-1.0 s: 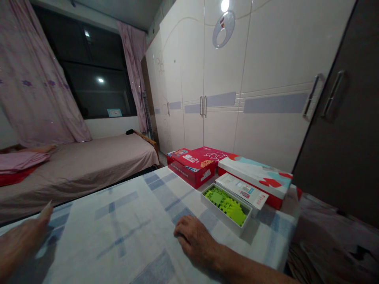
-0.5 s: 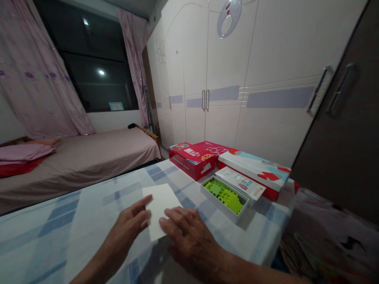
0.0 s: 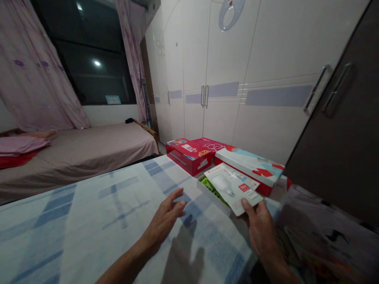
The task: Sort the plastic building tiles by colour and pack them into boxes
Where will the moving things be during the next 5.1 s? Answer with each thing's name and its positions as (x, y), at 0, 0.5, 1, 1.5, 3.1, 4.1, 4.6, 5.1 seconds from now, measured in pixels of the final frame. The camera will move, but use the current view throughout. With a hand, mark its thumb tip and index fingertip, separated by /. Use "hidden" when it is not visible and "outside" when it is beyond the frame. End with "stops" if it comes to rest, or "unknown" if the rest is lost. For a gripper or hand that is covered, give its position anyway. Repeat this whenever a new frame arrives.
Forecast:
white card with light bulb picture: (197, 195) (223, 190) (220, 189) stops
left hand: (184, 199)/(183, 190) (206, 195)/(199, 180) (202, 179)/(198, 173) (203, 180)/(200, 175) (197, 178)/(191, 171) (133, 224)/(142, 220) stops

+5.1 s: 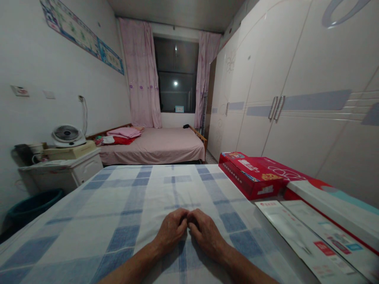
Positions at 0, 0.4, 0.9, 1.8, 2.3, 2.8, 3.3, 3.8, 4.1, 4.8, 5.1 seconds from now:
white card with light bulb picture: (300, 239) (300, 239) (300, 239) (300, 239) (300, 239) (300, 239) (297, 235) (290, 230) (289, 229) (239, 229) (203, 213)
small white box with grey interior: hidden hidden hidden hidden hidden hidden (286, 245) (279, 239) (280, 240) (238, 253) (206, 238)
bunch of lime green tiles: hidden hidden hidden hidden hidden hidden hidden hidden hidden (264, 280) (239, 254)
left hand: (187, 219)/(192, 221) (186, 219)/(192, 221) (186, 220)/(192, 221) (186, 220)/(192, 222) (186, 219)/(192, 221) (190, 219)/(191, 218) (188, 219)/(190, 217) (188, 219)/(190, 217) (189, 219)/(191, 218) (189, 220)/(193, 219) (186, 209)/(192, 210)
right hand: (194, 225)/(189, 225) (194, 225)/(189, 225) (193, 225)/(188, 224) (193, 225)/(189, 225) (193, 225)/(189, 225) (241, 234)/(234, 215) (309, 275)/(318, 256) (301, 265)/(309, 247) (309, 267)/(304, 248) (258, 275)/(254, 248) (213, 245)/(212, 230)

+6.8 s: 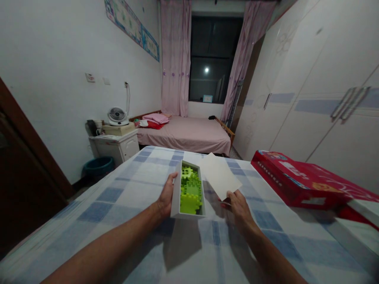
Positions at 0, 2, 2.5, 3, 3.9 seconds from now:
white card with light bulb picture: (220, 175) (180, 163) (180, 163) (180, 163) hidden
small white box with grey interior: (189, 192) (115, 169) (154, 162) (180, 161) (179, 157)
bunch of lime green tiles: (191, 190) (146, 194) stops
left hand: (181, 174)/(196, 179) (99, 162)/(116, 162) (151, 155)/(154, 154) (185, 169)/(182, 157) (202, 206)/(208, 197)
right hand: (227, 191)/(226, 192) (185, 196)/(184, 193) (194, 201)/(193, 201) (195, 204)/(192, 203) (209, 212)/(201, 210)

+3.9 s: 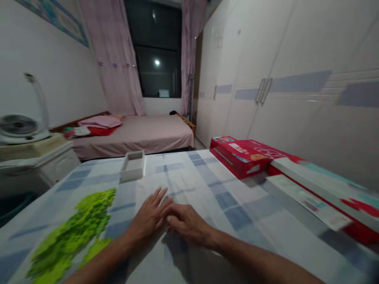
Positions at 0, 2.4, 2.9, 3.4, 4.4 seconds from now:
white card with blue and pink print: (307, 201) hidden (215, 184) (156, 164) (156, 164)
small white box with white interior: (296, 208) (296, 208) (296, 208) (296, 208) (211, 209)
bunch of teal tiles: hidden (290, 205) (290, 205) (290, 205) (218, 199)
left hand: (167, 214)/(173, 200) (174, 233)/(178, 217) (174, 234)/(179, 218) (174, 234)/(179, 217) (178, 229)/(184, 209)

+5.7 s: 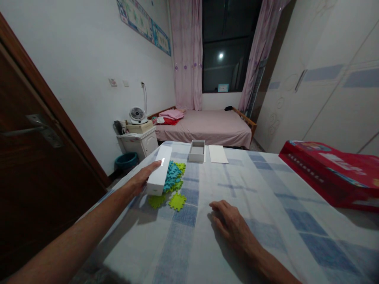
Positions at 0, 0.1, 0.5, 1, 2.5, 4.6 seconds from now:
small white box with white interior: (160, 170) (162, 170) (164, 164) (152, 152) (217, 150) (217, 150)
bunch of teal tiles: (172, 175) (174, 176) (177, 184) stops
left hand: (162, 162)/(164, 169) (167, 162)/(167, 167) (168, 158)/(163, 156) (153, 149)/(154, 147) (217, 194)/(227, 203) (227, 203)/(227, 205)
right hand: (216, 216)/(209, 209) (216, 217)/(209, 210) (216, 217)/(209, 210) (215, 216)/(208, 211) (237, 176)/(231, 164) unknown

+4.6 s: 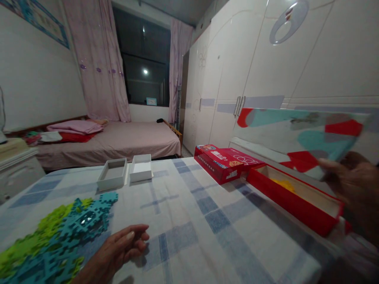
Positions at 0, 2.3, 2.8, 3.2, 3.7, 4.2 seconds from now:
white lid with red and turquoise pattern: (296, 140) (159, 187) stops
long red box: (291, 197) (187, 192) (152, 181) (122, 175) (121, 185) (110, 180)
bunch of yellow tiles: (284, 185) (172, 198) (128, 201) (92, 201) (86, 217) (73, 230)
left hand: (138, 231)/(145, 231) (132, 230)/(141, 232) (108, 233)/(116, 238) (95, 228)/(116, 212) (104, 222)/(124, 208) (98, 224)/(117, 209)

